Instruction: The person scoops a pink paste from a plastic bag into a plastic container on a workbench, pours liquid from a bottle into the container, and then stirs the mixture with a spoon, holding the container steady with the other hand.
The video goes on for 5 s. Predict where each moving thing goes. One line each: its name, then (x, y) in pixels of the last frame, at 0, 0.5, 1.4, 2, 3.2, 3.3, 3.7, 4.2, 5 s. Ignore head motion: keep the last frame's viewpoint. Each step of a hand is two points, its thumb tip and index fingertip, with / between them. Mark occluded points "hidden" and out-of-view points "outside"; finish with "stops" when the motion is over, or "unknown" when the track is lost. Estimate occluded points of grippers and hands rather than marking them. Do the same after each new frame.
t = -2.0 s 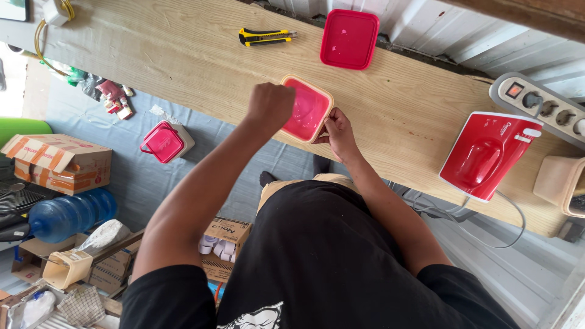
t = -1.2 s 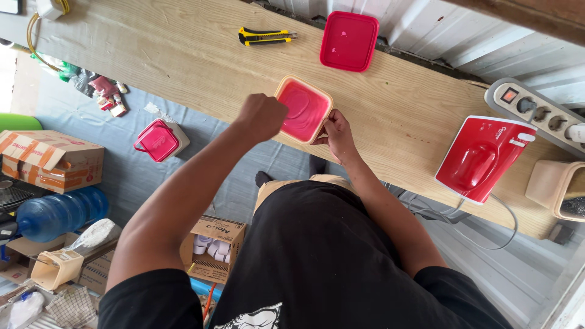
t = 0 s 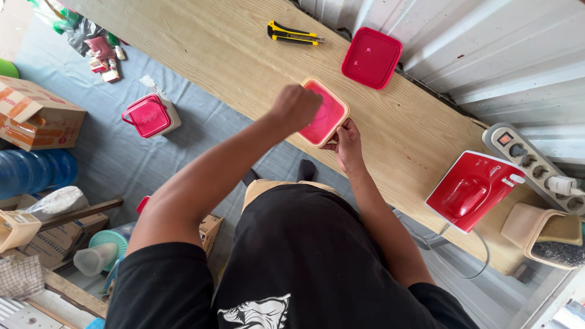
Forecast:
metal spoon: hidden hidden hidden (334, 102) (319, 120) (303, 117) hidden hidden (311, 113)
left hand: (307, 108)/(306, 110) (313, 109)/(310, 112) (308, 105)/(306, 106) (317, 111)/(313, 113) (303, 121)/(299, 124) (294, 113)/(290, 116) (303, 122)/(299, 124) (303, 124)/(299, 126) (296, 111)/(292, 112)

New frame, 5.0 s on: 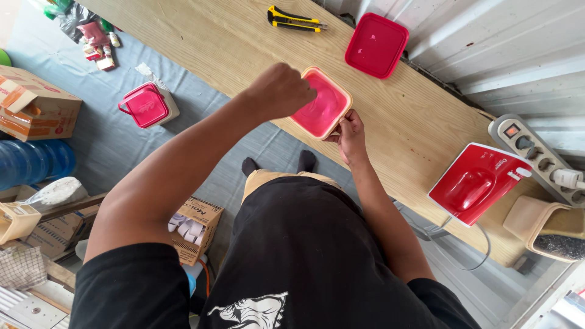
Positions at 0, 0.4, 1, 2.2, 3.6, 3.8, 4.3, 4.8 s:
square beige plastic container of pink mixture: (318, 103) (315, 105) (293, 110) (299, 104) (310, 101) stops
metal spoon: (314, 99) (298, 97) (284, 115) (295, 106) (293, 90) (295, 108) (299, 98) (299, 82)
left hand: (297, 97)/(293, 98) (281, 114)/(279, 117) (275, 119)/(273, 121) (269, 106)/(271, 107) (277, 102)/(278, 103) (283, 108)/(286, 110) (288, 101)/(289, 102) (284, 89)/(283, 84)
right hand: (342, 116)/(336, 114) (337, 118)/(332, 117) (306, 129)/(302, 127) (316, 125)/(312, 121) (328, 119)/(324, 114) stops

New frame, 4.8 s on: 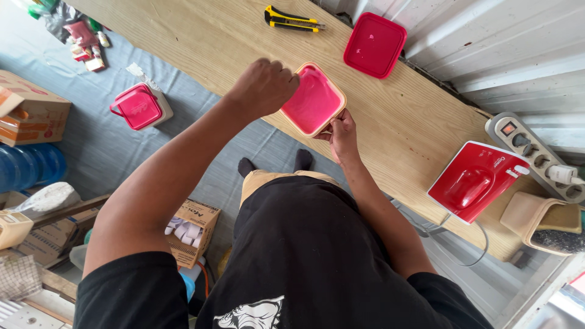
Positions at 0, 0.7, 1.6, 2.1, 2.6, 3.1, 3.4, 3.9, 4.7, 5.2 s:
metal spoon: (301, 81) (290, 87) (299, 102) (296, 104) (292, 106) (294, 106) (292, 94) (292, 92) (289, 91) (296, 95)
left hand: (286, 89)/(284, 84) (272, 101)/(274, 100) (278, 100)/(280, 100) (280, 98)/(282, 99) (285, 101)/(284, 103) (283, 99)/(285, 103) (279, 106)/(279, 109) (285, 109)/(284, 110) (275, 98)/(274, 98) (274, 98)/(275, 99)

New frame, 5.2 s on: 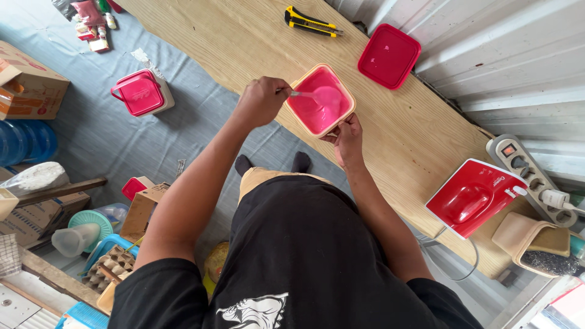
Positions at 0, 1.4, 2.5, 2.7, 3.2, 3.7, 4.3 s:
metal spoon: (308, 95) (307, 101) (303, 92) (314, 110) (307, 105) (308, 100) (304, 112)
left hand: (286, 95)/(287, 97) (292, 100)/(294, 103) (290, 100)/(289, 104) (306, 108)/(306, 112) (299, 115)/(298, 116) (282, 106)/(284, 102) (291, 106)/(293, 107)

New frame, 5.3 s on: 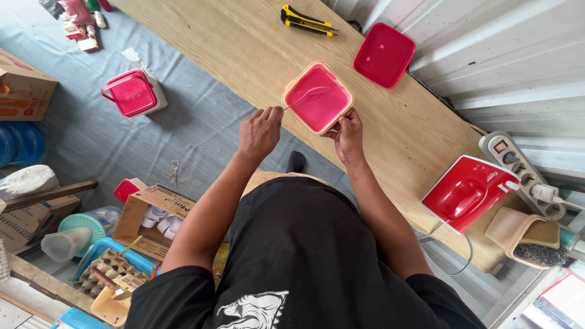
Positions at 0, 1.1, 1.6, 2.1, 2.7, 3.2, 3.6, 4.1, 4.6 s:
metal spoon: (299, 100) (302, 90) (303, 102) (299, 91) (303, 112) (307, 100) (309, 104) (312, 90) (309, 94)
left hand: (279, 115)/(278, 114) (283, 101)/(281, 99) (284, 103)/(284, 105) (283, 102)/(281, 106) (291, 109)/(290, 113) (295, 101)/(293, 104) (295, 102)/(294, 105) (298, 95)/(296, 99) (293, 101)/(291, 104)
right hand: (340, 115)/(336, 111) (339, 117)/(335, 111) (335, 116)/(331, 111) (337, 115)/(333, 111) (342, 111)/(338, 108) (345, 103)/(343, 103) (347, 91)/(345, 89) (348, 84)/(346, 80) (365, 105)/(354, 118)

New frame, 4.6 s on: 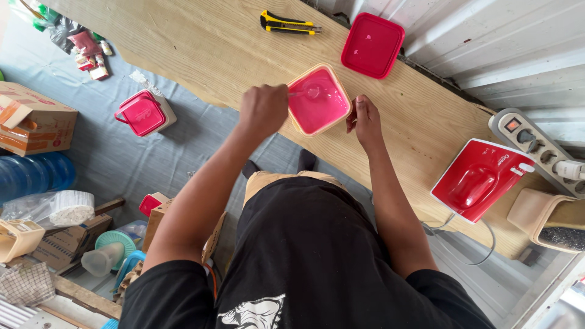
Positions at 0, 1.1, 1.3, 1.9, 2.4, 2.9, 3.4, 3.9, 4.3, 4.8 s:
metal spoon: (301, 93) (305, 100) (302, 92) (300, 99) (308, 96) (303, 97) (298, 98) (294, 99) (317, 121) hidden
left hand: (285, 102)/(284, 106) (292, 113)/(290, 115) (291, 98)/(290, 101) (284, 107)/(282, 110) (289, 99)/(286, 98) (284, 119)/(285, 121) (284, 122)/(283, 122) (279, 115)/(276, 116) (304, 121)/(302, 124) (299, 127)/(293, 130)
right hand: (360, 96)/(351, 111) (353, 101)/(349, 106) (352, 102)/(349, 106) (351, 102)/(348, 106) (350, 102)/(348, 106) (348, 102)/(345, 107) (350, 103)/(346, 107) stops

